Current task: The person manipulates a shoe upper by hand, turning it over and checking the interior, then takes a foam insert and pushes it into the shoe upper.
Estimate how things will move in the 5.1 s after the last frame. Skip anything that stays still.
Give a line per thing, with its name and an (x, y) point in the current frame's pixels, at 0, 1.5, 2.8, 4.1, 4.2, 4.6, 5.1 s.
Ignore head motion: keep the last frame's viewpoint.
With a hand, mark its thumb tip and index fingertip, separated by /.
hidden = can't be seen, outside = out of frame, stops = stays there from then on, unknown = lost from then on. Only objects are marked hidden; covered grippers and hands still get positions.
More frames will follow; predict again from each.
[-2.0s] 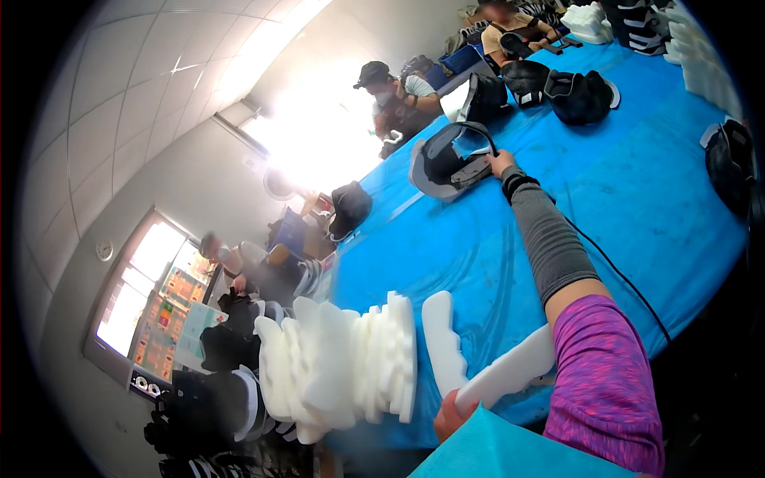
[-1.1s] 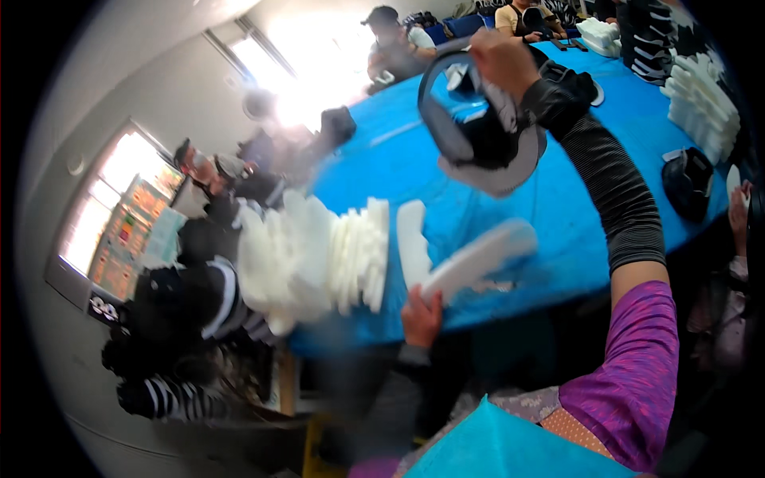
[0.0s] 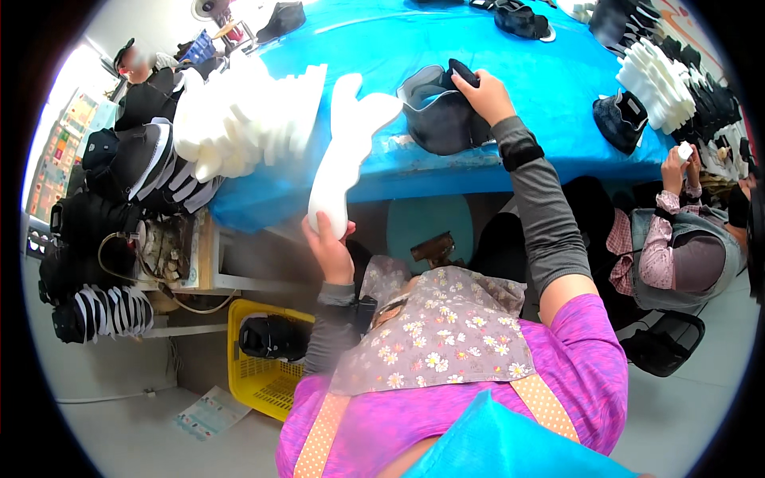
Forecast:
black shoe upper: (445, 111) (434, 120) (434, 120) (434, 120) (434, 120) (431, 150) (449, 172)
white foam insert: (344, 161) (386, 215) (389, 211) (463, 167) (461, 152) (389, 82) (444, 138)
left hand: (316, 213)/(320, 208) (324, 209)/(345, 199) (346, 210)/(355, 201) (368, 156)/(357, 145) (369, 142)/(358, 134) (407, 141)/(380, 119) (419, 161)/(405, 140)
right hand: (458, 77)/(474, 82) (404, 252)/(407, 206) (400, 255)/(401, 209) (486, 175)/(485, 151) (488, 160)/(486, 138) (425, 84)/(426, 53) (470, 152)/(474, 113)

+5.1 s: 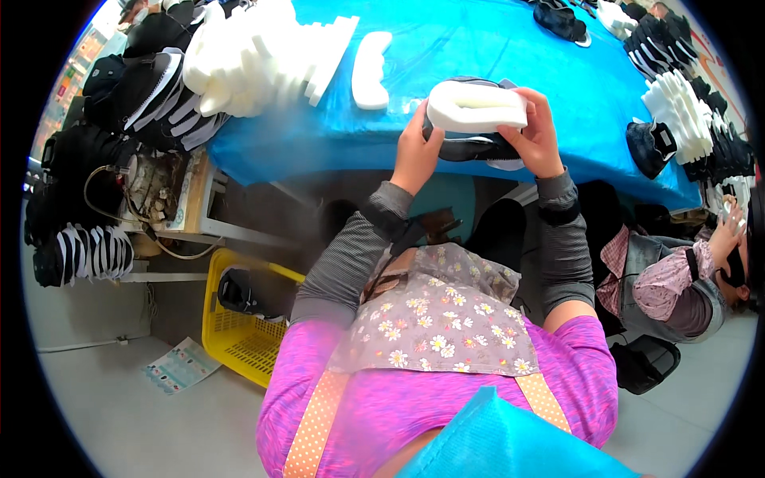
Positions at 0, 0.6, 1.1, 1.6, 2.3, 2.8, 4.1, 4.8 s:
black shoe upper: (472, 143) (483, 143) (481, 144) (497, 108) (503, 108) (511, 107) (525, 117) (488, 140)
white foam insert: (475, 108) (473, 120) (472, 121) (464, 127) (448, 126) (446, 126) (465, 111) (452, 95)
left hand: (441, 127)/(429, 103) (446, 134)/(429, 104) (446, 138)/(429, 107) (452, 127)/(436, 100) (431, 123)/(418, 93) (435, 112)/(436, 96) (460, 104)/(478, 88) (435, 138)/(447, 105)
right hand: (499, 128)/(511, 90) (498, 134)/(500, 107) (496, 137)/(499, 111) (491, 143)/(486, 116) (477, 138)/(469, 115) (473, 129)/(466, 111) (470, 123)/(482, 106) (471, 114)/(474, 92)

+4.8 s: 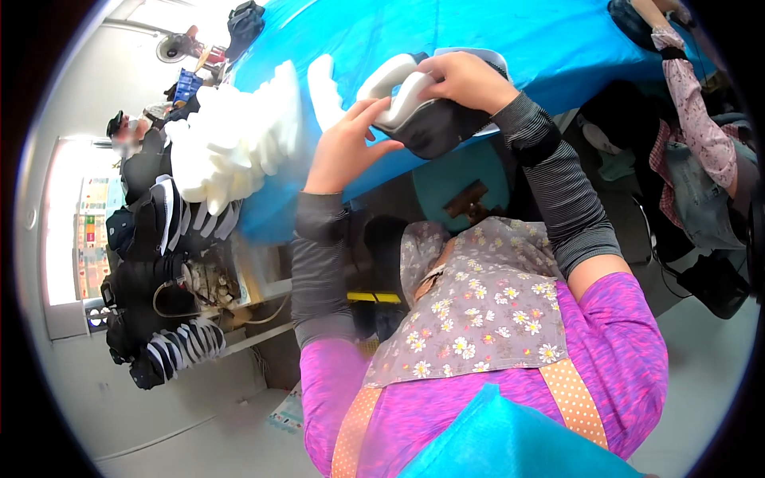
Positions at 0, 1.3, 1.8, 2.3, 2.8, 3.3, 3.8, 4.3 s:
black shoe upper: (440, 119) (443, 118) (443, 120) (453, 114) (450, 116) (448, 121) (406, 103) (431, 135)
white foam insert: (392, 90) (386, 88) (384, 89) (385, 80) (384, 85) (380, 128) hidden hidden
left hand: (399, 141)/(391, 104) (409, 125)/(377, 87) (412, 119)/(394, 104) (424, 117)/(396, 74) (428, 106)/(416, 102) (414, 158)/(402, 149) (437, 157)/(415, 128) (340, 162)/(345, 160)
right hand: (423, 94)/(415, 70) (418, 98)/(415, 85) (431, 100)/(415, 91) (425, 100)/(419, 94) (446, 81)/(432, 83) (478, 61)/(487, 58) (459, 100)/(449, 102) (506, 109)/(506, 118)

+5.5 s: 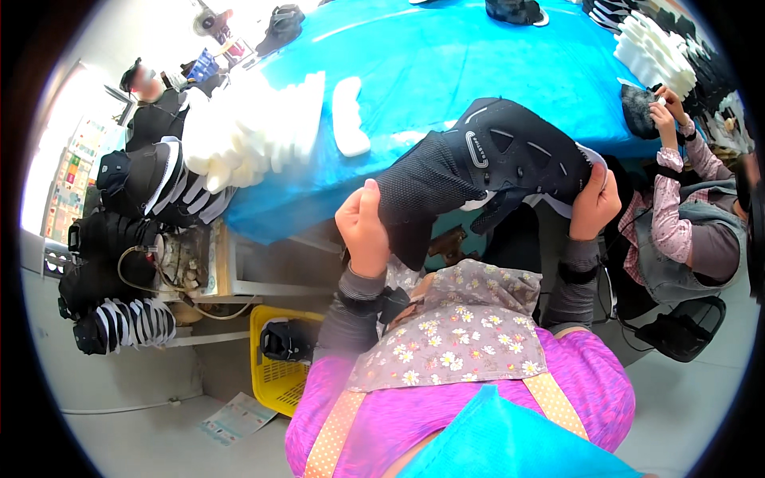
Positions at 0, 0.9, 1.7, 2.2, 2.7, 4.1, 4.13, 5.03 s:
black shoe upper: (490, 165) (504, 190) (492, 167) (492, 161) (476, 157) (462, 249) (460, 250) (449, 236)
white foam insert: hidden (475, 158) (476, 142) (458, 138) (448, 143) (442, 243) (440, 243) hidden
left hand: (367, 182)/(376, 213) (397, 171)/(402, 193) (401, 225)/(418, 229) (382, 173)/(408, 153) (409, 160)/(416, 155) (434, 268)/(436, 263) (432, 270)/(434, 265) (448, 237)/(443, 234)
right hand: (597, 162)/(589, 169) (612, 163)/(599, 158) (612, 160)/(594, 155) (597, 163)/(570, 150) (541, 160)/(526, 160) (486, 255)/(478, 246) (484, 254)/(475, 246) (459, 243)/(462, 236)

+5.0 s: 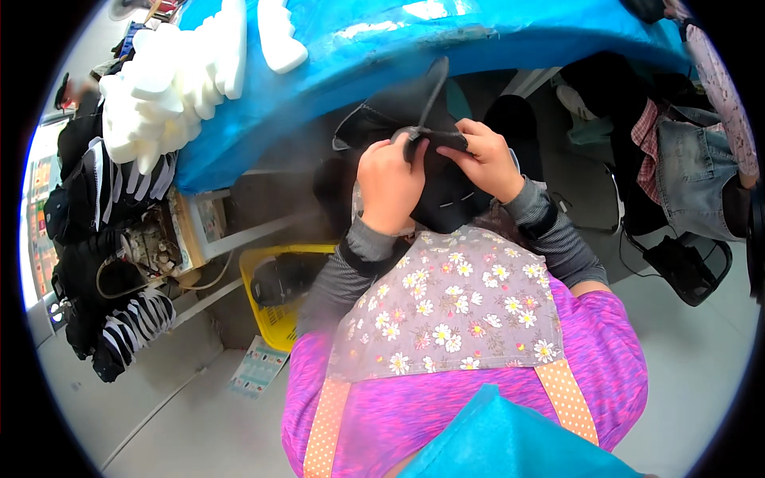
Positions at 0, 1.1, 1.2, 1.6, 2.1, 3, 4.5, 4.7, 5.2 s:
left hand: (425, 145)/(419, 141) (425, 137)/(408, 150) (426, 138)/(407, 152) (430, 136)/(416, 147) (436, 132)/(419, 144) (441, 125)/(422, 137) (435, 129)/(425, 138) stops
right hand: (442, 151)/(445, 141) (432, 139)/(452, 151) (434, 138)/(453, 149) (437, 135)/(451, 148) (446, 126)/(456, 147) (453, 118)/(449, 136) (448, 117)/(446, 138) stops

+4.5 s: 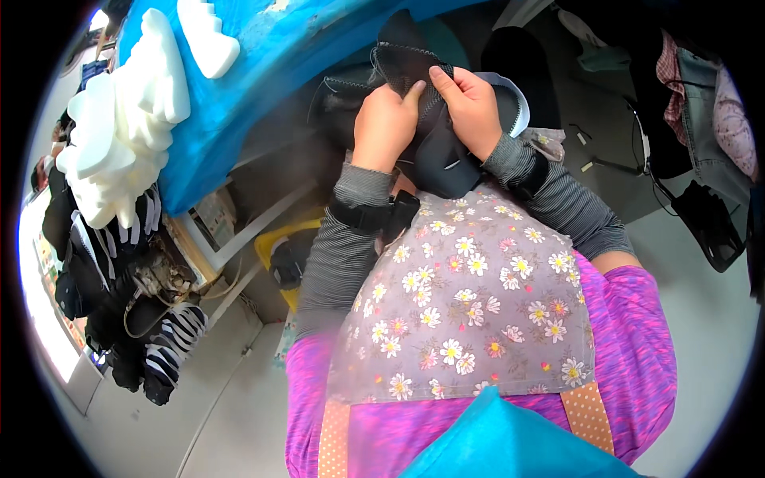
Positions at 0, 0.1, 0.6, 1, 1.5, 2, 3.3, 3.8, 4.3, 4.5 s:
left hand: (421, 88)/(411, 97) (421, 85)/(413, 96) (416, 84)/(408, 93) (421, 84)/(412, 92) (418, 85)/(415, 94) (412, 92)/(412, 91) (404, 94)/(401, 83) (410, 92)/(412, 92) (417, 83)/(414, 85) (420, 84)/(414, 93)
right hand: (433, 72)/(437, 96) (435, 71)/(437, 93) (430, 71)/(430, 89) (432, 70)/(429, 88) (426, 72)/(433, 86) (419, 88)/(436, 96) (412, 94)/(431, 102) (414, 87)/(438, 98) (423, 69)/(423, 81) (422, 68)/(428, 81)

